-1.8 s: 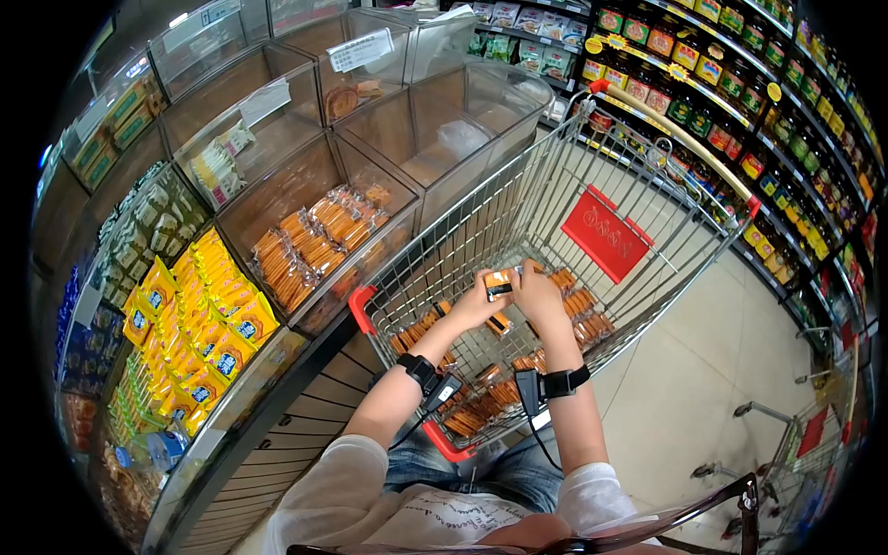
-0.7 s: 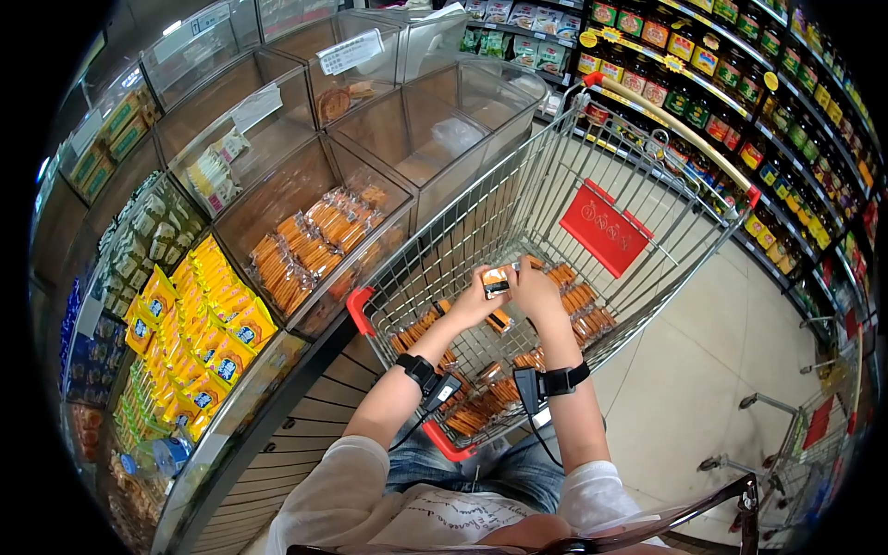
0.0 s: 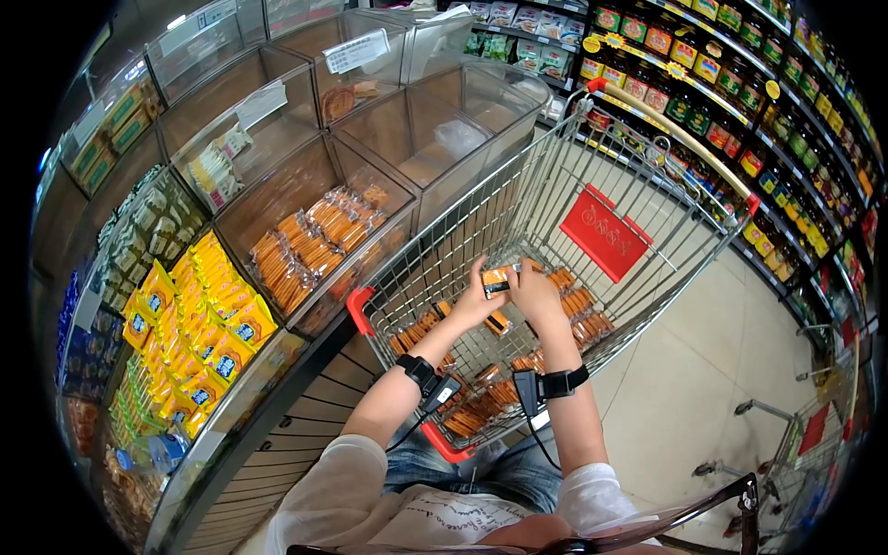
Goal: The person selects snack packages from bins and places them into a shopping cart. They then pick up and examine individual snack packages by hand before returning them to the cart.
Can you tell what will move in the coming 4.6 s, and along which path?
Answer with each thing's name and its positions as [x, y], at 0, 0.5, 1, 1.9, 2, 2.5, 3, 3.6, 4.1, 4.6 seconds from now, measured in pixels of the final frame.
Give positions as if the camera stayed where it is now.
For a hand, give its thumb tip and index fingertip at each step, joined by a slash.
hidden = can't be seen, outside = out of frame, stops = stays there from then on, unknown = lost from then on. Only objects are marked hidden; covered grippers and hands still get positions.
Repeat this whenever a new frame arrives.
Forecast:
left hand: [508, 289]/[476, 251] [509, 292]/[490, 263] unknown

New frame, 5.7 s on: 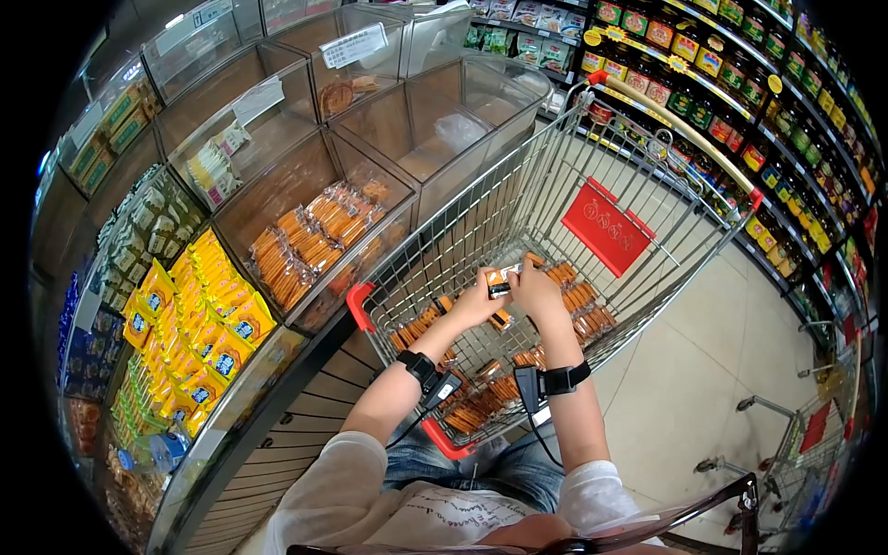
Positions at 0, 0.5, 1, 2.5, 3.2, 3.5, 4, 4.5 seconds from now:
left hand: [510, 293]/[491, 268] [508, 293]/[492, 267] [509, 292]/[492, 268] [513, 293]/[486, 258] [511, 291]/[489, 256] [508, 293]/[491, 259] [509, 289]/[492, 256] [493, 262]/[503, 267]

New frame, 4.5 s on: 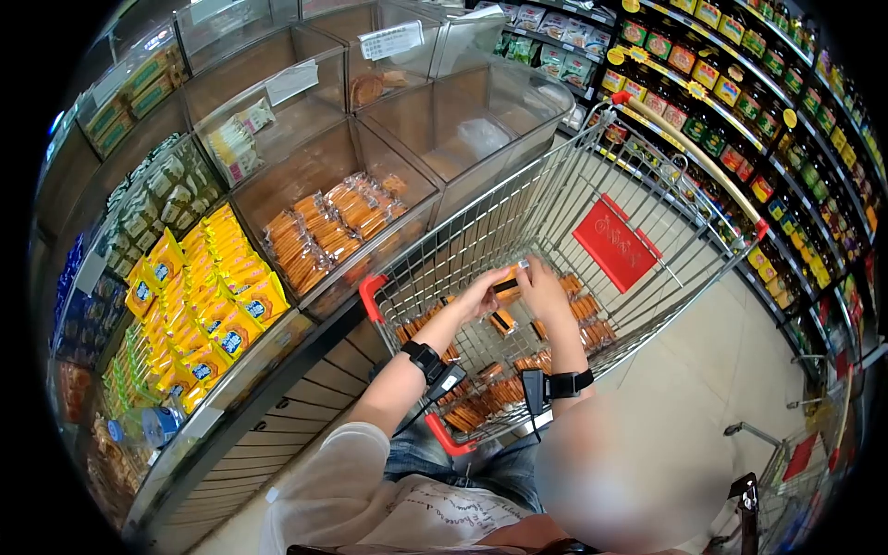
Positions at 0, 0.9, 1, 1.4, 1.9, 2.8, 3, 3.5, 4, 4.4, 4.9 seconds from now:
orange snack package with black stripe: [506, 286] [361, 165] [351, 165] [343, 180] [335, 234] hidden hidden hidden hidden hidden hidden
left hand: [509, 264]/[517, 270] [362, 153]/[358, 152] [352, 153]/[342, 149] [348, 180]/[326, 167] [342, 219]/[325, 209] [357, 234]/[344, 238] [357, 223]/[345, 214] [493, 322]/[481, 306] [499, 379]/[490, 374] [500, 380]/[502, 359] [503, 386]/[510, 370]
right hand: [524, 263]/[534, 250] [506, 266]/[506, 259] [504, 267]/[505, 261] [498, 274]/[500, 269] [496, 281]/[499, 277] [494, 290]/[498, 285] [495, 291]/[498, 285] [508, 287]/[516, 283] [502, 299]/[510, 292] [499, 300]/[505, 297] [497, 301]/[503, 296]

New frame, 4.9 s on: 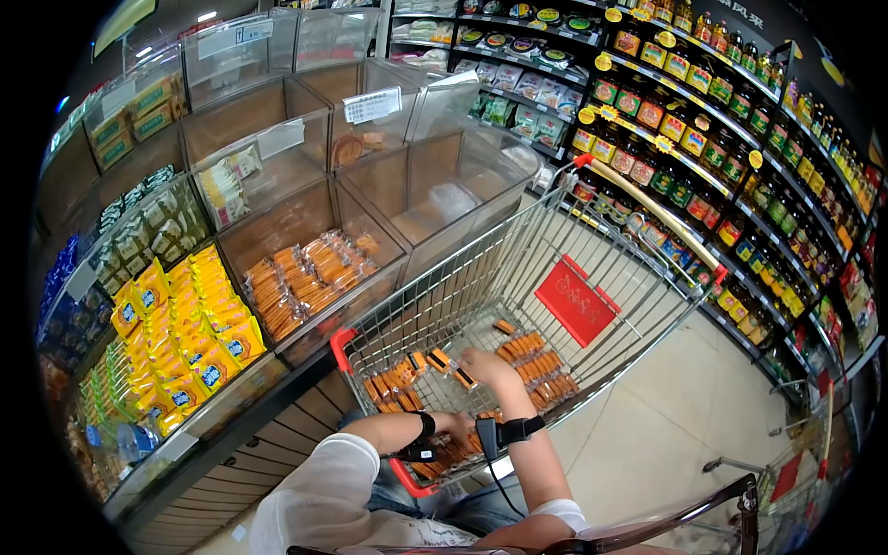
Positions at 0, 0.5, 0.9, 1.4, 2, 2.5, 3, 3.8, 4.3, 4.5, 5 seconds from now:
pair of orange snack packages: hidden hidden [486, 415] [484, 413] [442, 332] [443, 348] [431, 354] [429, 360] [429, 357] [430, 354] [440, 324]
left hand: [469, 439]/[475, 424] [473, 444]/[480, 432] [478, 438]/[480, 421] [485, 433]/[477, 423] [437, 344]/[431, 328] [444, 350]/[436, 344] [437, 354]/[433, 346] [432, 362]/[432, 351] [429, 363]/[424, 352] [433, 362]/[416, 354] [446, 315]/[435, 321]
right hand: [459, 358]/[466, 354] [459, 358]/[465, 353] [460, 358]/[466, 353] [460, 354]/[467, 348] [459, 333]/[458, 327] [449, 347]/[456, 340] [439, 348]/[442, 345] [436, 355]/[442, 350] [433, 351]/[440, 350] [434, 353]/[441, 353] [453, 315]/[458, 305]

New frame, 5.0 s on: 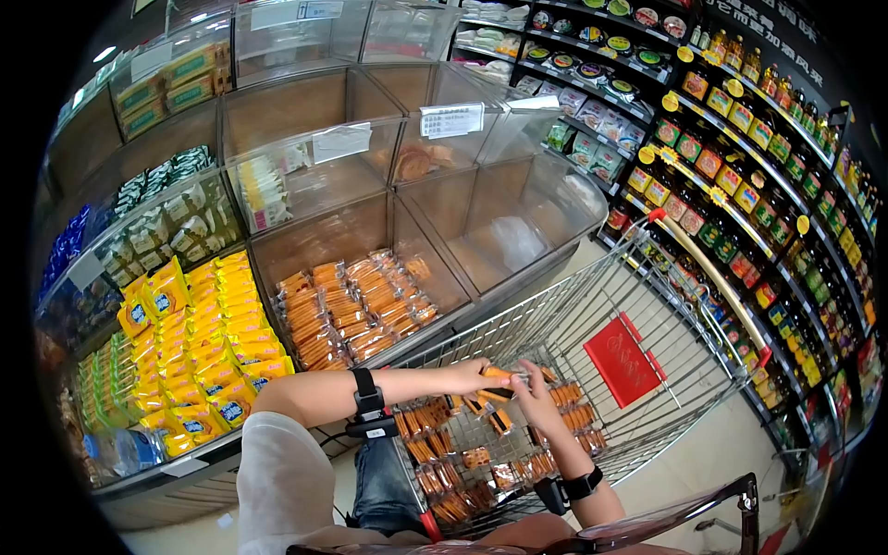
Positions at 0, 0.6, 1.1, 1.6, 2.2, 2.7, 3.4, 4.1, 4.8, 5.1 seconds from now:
pair of orange snack packages: [497, 383] [496, 390] [494, 392] [494, 393] [494, 395] stops
left hand: [508, 378]/[490, 377] [509, 374]/[500, 365] [506, 394]/[491, 375] [506, 394]/[490, 376] [507, 393]/[491, 377] [498, 370]/[493, 374] stops
right hand: [513, 378]/[517, 364] [518, 375]/[506, 371] [509, 382]/[502, 378] stops

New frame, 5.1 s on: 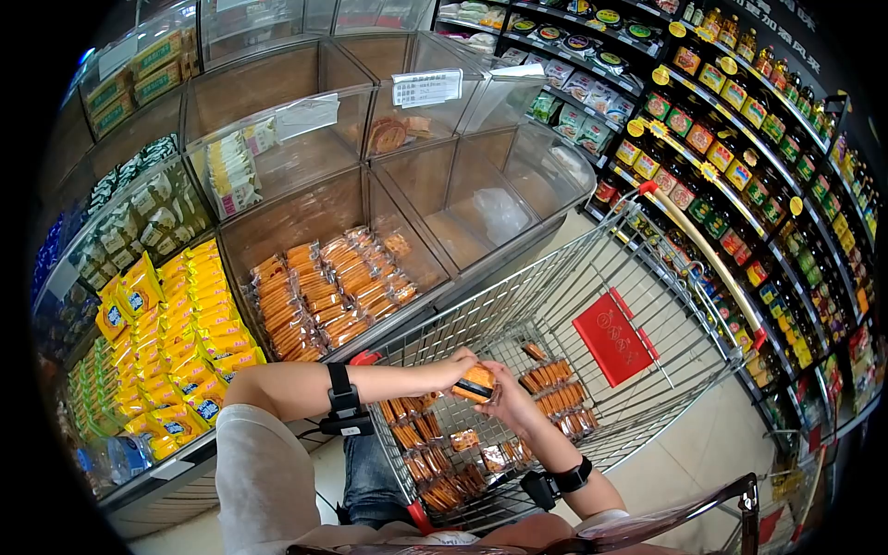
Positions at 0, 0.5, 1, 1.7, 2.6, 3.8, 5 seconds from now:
pair of orange snack packages: [475, 384] [483, 377] [486, 369] [478, 378] stops
right hand: [491, 366]/[482, 363] [502, 370]/[502, 348] [508, 358]/[498, 351] [494, 371]/[490, 357] stops

